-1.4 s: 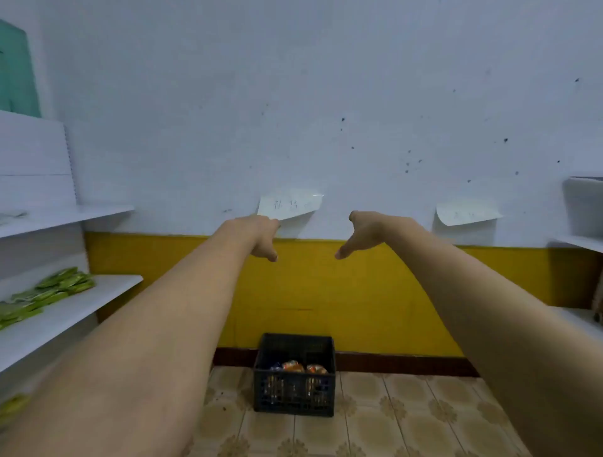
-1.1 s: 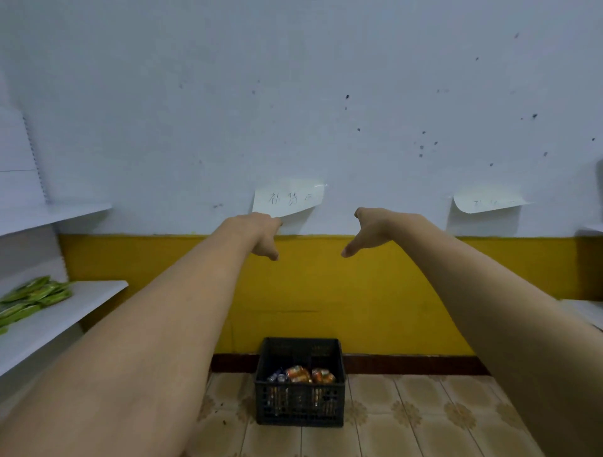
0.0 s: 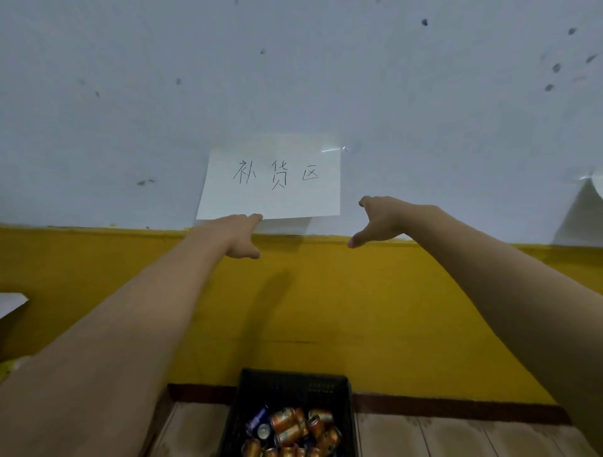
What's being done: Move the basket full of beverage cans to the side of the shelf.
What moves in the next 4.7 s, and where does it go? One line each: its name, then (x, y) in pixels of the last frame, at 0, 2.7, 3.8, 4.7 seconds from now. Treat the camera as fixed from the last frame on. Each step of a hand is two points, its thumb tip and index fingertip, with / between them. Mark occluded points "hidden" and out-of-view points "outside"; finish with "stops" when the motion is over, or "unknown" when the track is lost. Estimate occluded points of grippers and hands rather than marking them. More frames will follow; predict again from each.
black plastic basket: (290, 422) (297, 437) outside outside
left hand: (259, 253)/(260, 211) (221, 386)/(208, 400) (377, 369)/(369, 367) outside
right hand: (347, 244)/(363, 206) (354, 379)/(365, 388) outside outside

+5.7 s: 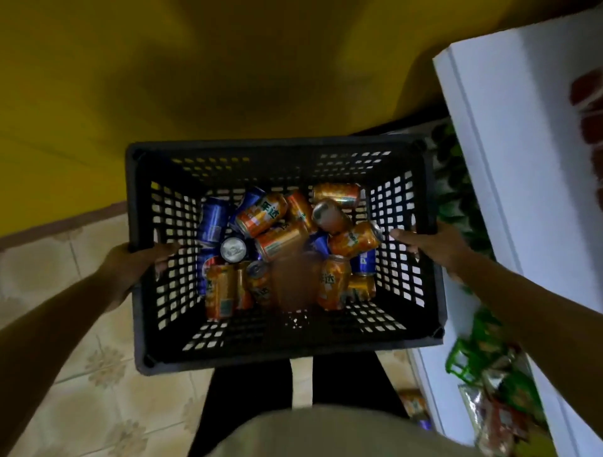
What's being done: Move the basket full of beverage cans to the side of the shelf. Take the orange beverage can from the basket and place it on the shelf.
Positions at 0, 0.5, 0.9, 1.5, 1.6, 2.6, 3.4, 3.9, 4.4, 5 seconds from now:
black plastic basket: (286, 253) (298, 210) (303, 204) (313, 207) stops
orange Mirinda can: (333, 282) (333, 282) (333, 282) (332, 224) (332, 225) (462, 362) hidden hidden hidden hidden
left hand: (176, 242)/(166, 253) (232, 224)/(228, 226) (245, 219)/(237, 221) (318, 233)/(314, 226) (321, 231)/(317, 223) (442, 416)/(429, 317) unknown
right hand: (387, 235)/(400, 230) (355, 190)/(368, 192) (360, 183)/(372, 182) (322, 224)/(338, 217) (319, 223)/(331, 216) outside/(485, 309) unknown

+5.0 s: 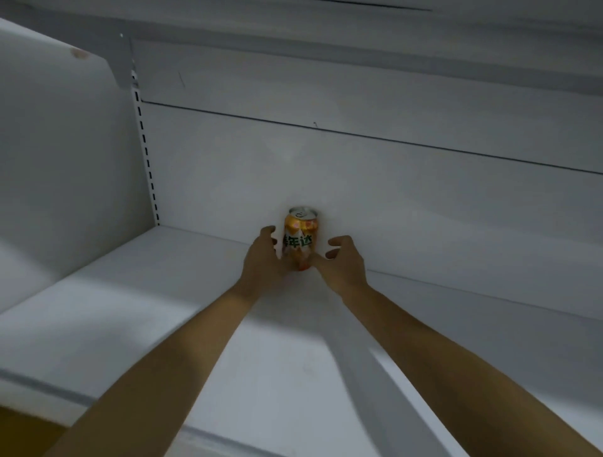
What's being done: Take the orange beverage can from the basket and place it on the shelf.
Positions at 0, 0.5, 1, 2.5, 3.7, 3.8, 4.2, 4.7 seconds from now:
orange Mirinda can: hidden hidden hidden outside outside outside (346, 312) (341, 252)
left hand: (307, 264)/(274, 229) (124, 455)/(76, 411) unknown
right hand: (303, 253)/(328, 241) outside/(195, 378) outside outside unknown

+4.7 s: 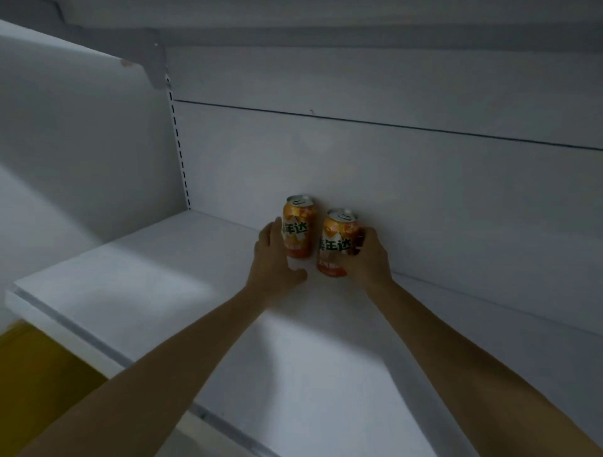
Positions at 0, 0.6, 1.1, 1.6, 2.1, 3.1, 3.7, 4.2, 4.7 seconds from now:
orange Mirinda can: (338, 243) (332, 232) stops
orange Mirinda can: outside outside outside outside outside outside outside outside (366, 386)
left hand: (307, 274)/(279, 221) (283, 264)/(261, 216) outside outside outside outside outside outside (372, 449)/(359, 397)
right hand: (322, 255)/(350, 234) (299, 236)/(333, 220) outside outside outside outside outside unknown

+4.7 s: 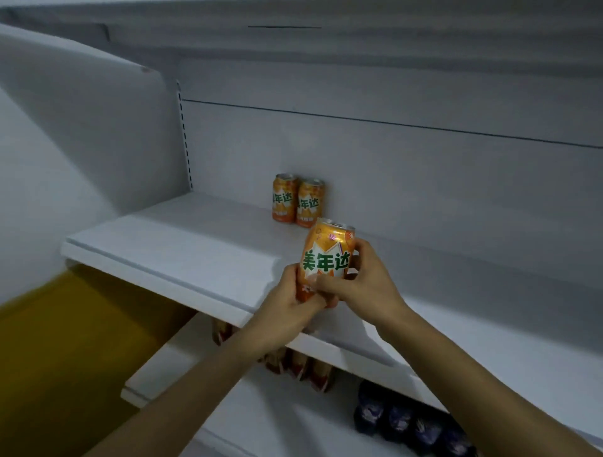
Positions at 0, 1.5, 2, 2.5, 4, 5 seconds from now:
orange Mirinda can: (326, 261) (336, 207) stops
left hand: (329, 292)/(323, 270) (280, 230)/(275, 220) outside outside outside outside
right hand: (311, 279)/(336, 239) (294, 241)/(314, 222) outside/(84, 402) outside outside outside

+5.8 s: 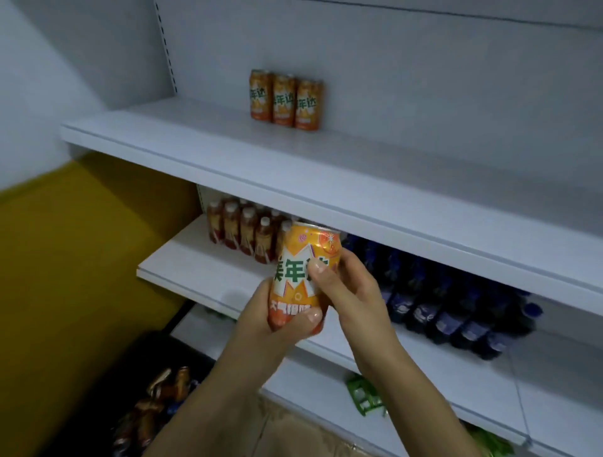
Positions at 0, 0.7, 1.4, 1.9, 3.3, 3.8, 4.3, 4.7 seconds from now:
orange Mirinda can: (303, 277) (326, 121) (329, 109) (331, 104) hidden hidden hidden hidden
left hand: (323, 323)/(310, 285) (336, 159)/(319, 127) (296, 127)/(304, 89) (305, 115)/(311, 76) outside outside (156, 429)/(139, 437) (141, 415)/(144, 423)
right hand: (305, 270)/(309, 248) (311, 144)/(333, 117) (322, 126)/(345, 115) (320, 120)/(350, 116) (142, 433)/(148, 411) (154, 429)/(159, 428) (136, 431)/(151, 414) (146, 418)/(146, 419)

